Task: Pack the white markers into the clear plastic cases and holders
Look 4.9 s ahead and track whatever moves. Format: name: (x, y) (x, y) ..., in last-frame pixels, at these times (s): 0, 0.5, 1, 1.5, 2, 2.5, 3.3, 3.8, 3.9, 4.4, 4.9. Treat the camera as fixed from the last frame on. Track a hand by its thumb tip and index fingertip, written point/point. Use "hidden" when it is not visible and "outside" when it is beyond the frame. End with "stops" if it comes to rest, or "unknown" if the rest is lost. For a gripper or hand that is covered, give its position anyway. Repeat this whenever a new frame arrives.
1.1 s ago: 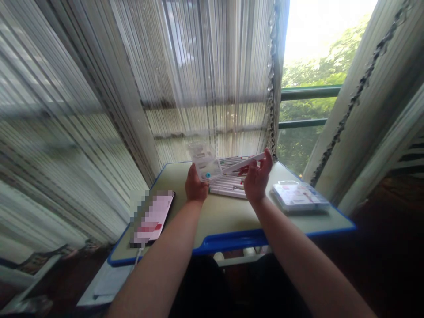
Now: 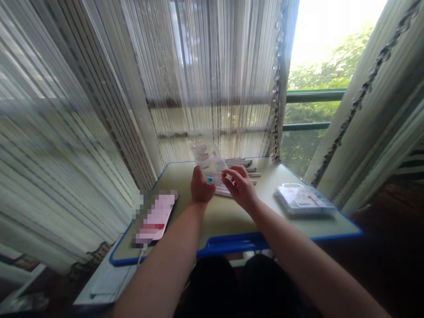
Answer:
white marker with green cap: (227, 193) (227, 193) (230, 195) (230, 196) (234, 192) (241, 172) (244, 163) (227, 172) (226, 173) (223, 174) (231, 177)
left hand: (209, 179)/(205, 168) (208, 181)/(204, 170) (208, 180)/(205, 170) (208, 181)/(204, 169) (207, 180)/(204, 168) (208, 179)/(206, 168) (208, 179)/(207, 168) (212, 176)/(209, 170) (212, 176)/(209, 170) (213, 175)/(209, 171) (219, 176)/(211, 169)
right hand: (225, 179)/(222, 174) (228, 183)/(226, 186) (227, 193)/(225, 193) (225, 198)/(224, 200) (228, 182)/(226, 171) (247, 171)/(260, 153) (252, 165)/(271, 151) (229, 177)/(226, 166) (228, 177)/(224, 169) (222, 181)/(221, 174) (227, 179)/(231, 179)

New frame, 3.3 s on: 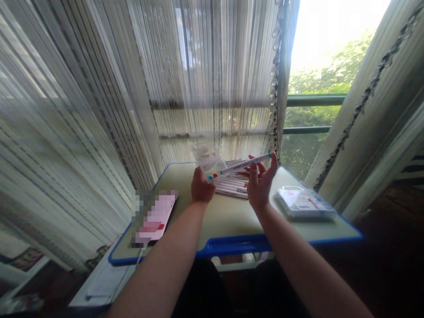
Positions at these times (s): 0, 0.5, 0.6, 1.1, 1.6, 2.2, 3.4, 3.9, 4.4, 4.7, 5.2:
white marker with red cap: (214, 174) (217, 176) (217, 176) (218, 176) (223, 179) (221, 177) (218, 176) (215, 176) stops
white marker with green cap: (246, 163) (229, 172) (228, 173) (225, 174) (234, 178) (229, 176) (225, 174) (221, 174) (221, 174) (218, 172) (221, 174)
white marker with purple cap: hidden hidden hidden hidden hidden hidden (231, 191) (232, 193) (233, 194) (236, 177) (250, 172)
left hand: (209, 179)/(208, 169) (213, 176)/(210, 170) (213, 176)/(210, 170) (214, 176)/(210, 171) (220, 177)/(212, 170) (216, 176)/(212, 170) (213, 176)/(211, 170) stops
right hand: (253, 166)/(273, 152) (230, 177)/(227, 166) (229, 178)/(225, 169) (223, 181)/(222, 174) (228, 179)/(232, 180) (226, 180)/(224, 177) (237, 175)/(237, 177) (227, 193)/(226, 190) (229, 197)/(231, 195) (236, 179)/(237, 181) (248, 172)/(249, 172)

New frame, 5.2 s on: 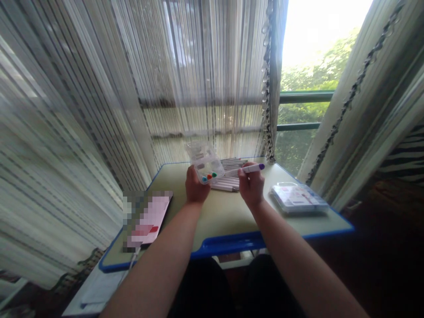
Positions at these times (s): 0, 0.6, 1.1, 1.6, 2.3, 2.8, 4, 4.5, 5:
white marker with purple cap: (244, 170) (236, 168) (229, 172) (226, 175) (224, 176) (226, 175) (223, 173) stops
right hand: (242, 170)/(243, 171) (232, 171)/(235, 170) (224, 175)/(225, 172) (223, 177)/(223, 171) (219, 180)/(226, 178) (221, 177)/(227, 178) (227, 185)/(225, 184) (225, 193)/(225, 191) (228, 185)/(227, 189)

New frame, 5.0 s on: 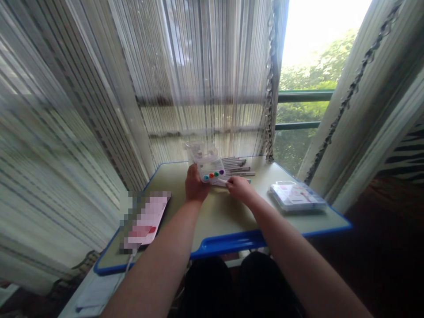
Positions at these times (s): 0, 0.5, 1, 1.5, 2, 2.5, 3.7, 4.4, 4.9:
white marker with dark blue cap: (230, 184) (235, 165) (234, 164) (233, 165) (237, 164) (238, 163) (230, 175) (224, 172) (223, 171)
right hand: (226, 185)/(226, 189) (233, 167)/(235, 160) (233, 167)/(233, 158) (232, 165)/(234, 162) (233, 165)/(235, 163) (231, 167)/(234, 163) (221, 176)/(223, 172) (224, 174)/(222, 173) (228, 175)/(221, 171)

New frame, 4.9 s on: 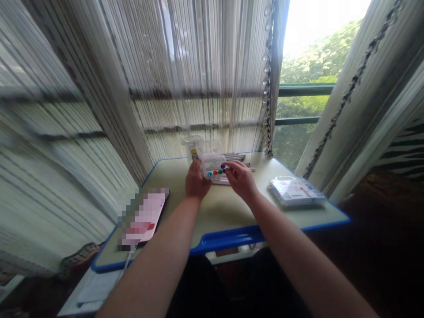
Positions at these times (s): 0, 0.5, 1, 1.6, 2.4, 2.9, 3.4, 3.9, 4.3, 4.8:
right hand: (227, 170)/(220, 166) (230, 176)/(222, 166) (229, 178)/(222, 166) (228, 178)/(219, 168) (225, 178)/(219, 168) (221, 176)/(219, 174) (221, 177)/(221, 173) (217, 177)/(216, 175) stops

